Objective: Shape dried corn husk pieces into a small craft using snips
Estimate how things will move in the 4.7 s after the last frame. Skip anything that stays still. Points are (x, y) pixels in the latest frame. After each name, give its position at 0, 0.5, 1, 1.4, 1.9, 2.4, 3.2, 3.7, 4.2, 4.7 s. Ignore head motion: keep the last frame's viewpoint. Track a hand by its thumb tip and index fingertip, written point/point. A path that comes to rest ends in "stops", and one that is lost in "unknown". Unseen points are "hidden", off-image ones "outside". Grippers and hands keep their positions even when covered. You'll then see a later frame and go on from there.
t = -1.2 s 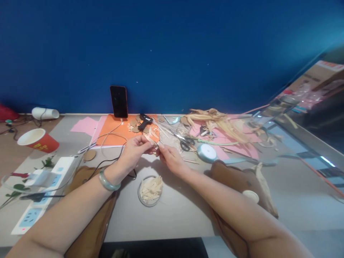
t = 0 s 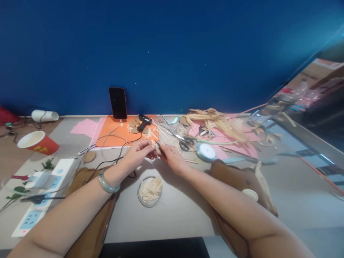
small dark thread snips: (160, 148) (159, 151) (158, 151) (160, 150) (168, 138) (167, 140) (168, 139) (172, 137) (172, 137) (161, 146)
small corn husk piece: (156, 147) (156, 148) (156, 148) (157, 147) (157, 187) hidden hidden hidden hidden hidden
small corn husk piece: hidden hidden hidden hidden hidden hidden hidden hidden (161, 155) (155, 147)
left hand: (159, 145)/(156, 151) (161, 148)/(157, 154) (160, 149)/(156, 155) (160, 148)/(156, 154) (156, 189)/(157, 186) (153, 152)/(157, 151) (151, 149)/(155, 148) (149, 147)/(150, 145) (160, 154)/(157, 151) (156, 145)/(153, 145)
right hand: (160, 141)/(160, 155) (159, 142)/(157, 158) (158, 143)/(158, 158) (161, 140)/(161, 156) (162, 141)/(166, 143) (162, 143)/(164, 145) (160, 143)/(161, 142) (163, 139)/(166, 142) (163, 138)/(166, 141) (158, 154)/(159, 156)

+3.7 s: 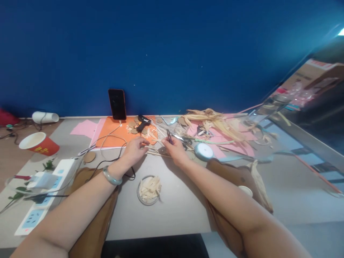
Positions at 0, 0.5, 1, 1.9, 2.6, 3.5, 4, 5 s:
small dark thread snips: (170, 138) (170, 137) (160, 146) (166, 185) (165, 142) (165, 143) (160, 148) (157, 148)
small corn husk piece: hidden (175, 186) (175, 186) (160, 185) hidden hidden hidden hidden
small corn husk piece: hidden (159, 155) (154, 147) (150, 146) (154, 146) (152, 142) (155, 147) (154, 146)
left hand: (148, 148)/(149, 145) (158, 154)/(155, 151) (155, 145)/(151, 145) (152, 141)/(148, 141) (154, 144)/(151, 143) (153, 142)/(149, 143) (155, 143)/(153, 147) (157, 145)/(155, 148)
right hand: (161, 139)/(164, 142) (161, 138)/(165, 141) (156, 154)/(157, 156) (173, 191)/(172, 192) (155, 149)/(159, 148) (156, 146)/(159, 149) (160, 139)/(160, 153) (157, 142)/(158, 156)

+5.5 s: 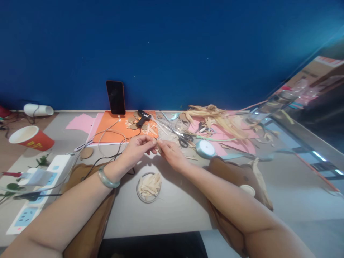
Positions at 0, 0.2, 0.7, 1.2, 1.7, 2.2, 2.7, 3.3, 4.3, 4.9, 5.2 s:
small dark thread snips: (158, 143) (163, 138) (167, 139) (167, 139) (159, 143) (157, 142) (156, 142) (170, 137) (159, 144) stops
small corn husk piece: (155, 143) (157, 145) (157, 142) (152, 139) (150, 137) (150, 138) (150, 138) (157, 142) (156, 147) (157, 148) (157, 149)
right hand: (158, 139)/(161, 152) (164, 134)/(162, 147) (157, 142)/(161, 146) (158, 140)/(162, 145) (159, 137)/(157, 151) (159, 138)/(157, 152) (158, 138)/(159, 152) (159, 140)/(162, 143) (160, 137)/(161, 150) (158, 139)/(159, 152) (158, 139)/(159, 152)

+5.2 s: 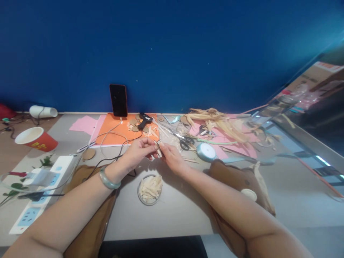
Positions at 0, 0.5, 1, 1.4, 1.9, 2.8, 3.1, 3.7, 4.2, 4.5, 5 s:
small dark thread snips: (159, 147) (158, 146) (168, 142) (167, 143) (160, 146) (158, 145) (157, 144) (169, 142) (159, 168) (160, 161) (165, 144)
small corn husk piece: (159, 151) (158, 151) (154, 142) (156, 145) (153, 141) (154, 144) (154, 144) (157, 144) (156, 179) hidden hidden
left hand: (161, 146)/(154, 147) (161, 147)/(154, 147) (155, 141)/(150, 141) (158, 144)/(155, 145) (156, 141)/(154, 144) (156, 142)/(154, 145) (156, 142)/(154, 145) (155, 142)/(155, 146) (147, 138)/(147, 136) (144, 145)/(148, 145) (147, 145)/(149, 146)
right hand: (159, 142)/(160, 154) (159, 141)/(161, 155) (158, 144)/(160, 148) (158, 144)/(160, 149) (161, 140)/(157, 154) (159, 141)/(159, 157) (159, 142)/(159, 157) (159, 145)/(161, 147) (159, 178)/(160, 178) (158, 170)/(158, 169) (160, 149)/(161, 150)

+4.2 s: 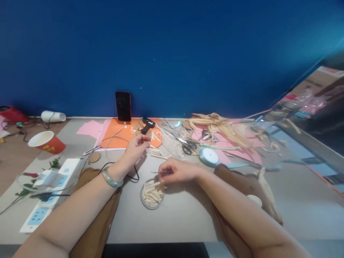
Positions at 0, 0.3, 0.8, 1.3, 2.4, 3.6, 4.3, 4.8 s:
small dark thread snips: (161, 172) (162, 166) (167, 148) (171, 145) (170, 145) (170, 145) (164, 153) (163, 153)
small corn husk piece: hidden hidden hidden hidden hidden (160, 145) (162, 152) (163, 154)
left hand: (150, 143)/(149, 140) (147, 149)/(151, 149) (150, 149)/(151, 150) (150, 147)/(151, 149) (150, 149)/(151, 151) (160, 144)/(157, 144) (162, 148)/(159, 151) (162, 149)/(159, 150)
right hand: (161, 182)/(162, 182) (160, 174)/(160, 173) (162, 153)/(164, 154) (165, 150)/(166, 148) (164, 150)/(165, 148) (161, 148)/(166, 152) (164, 144)/(162, 159) (164, 145)/(164, 160)

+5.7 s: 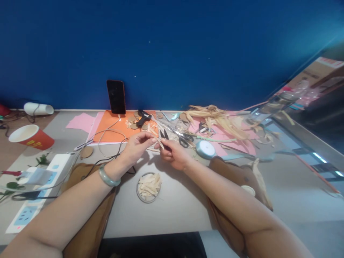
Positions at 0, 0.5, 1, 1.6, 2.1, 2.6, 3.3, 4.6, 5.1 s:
small dark thread snips: (164, 138) (166, 138) (160, 145) (158, 146) (164, 137) (162, 139) (165, 138) (160, 141) (158, 143)
small corn husk piece: (159, 142) (156, 138) (155, 140) (156, 142) (155, 143) (155, 182) hidden hidden hidden
left hand: (158, 139)/(157, 141) (158, 140)/(155, 140) (157, 140)/(156, 144) (158, 141)/(155, 145) (155, 143)/(153, 146) (150, 183)/(150, 185) (149, 140)/(150, 142) (159, 142)/(154, 144) (159, 143)/(155, 146)
right hand: (161, 138)/(157, 147) (158, 141)/(160, 146) (162, 135)/(158, 152) (160, 138)/(159, 153) (166, 131)/(162, 146) (159, 142)/(159, 143) (160, 142)/(161, 143) (163, 136)/(161, 149) (159, 139)/(158, 151)

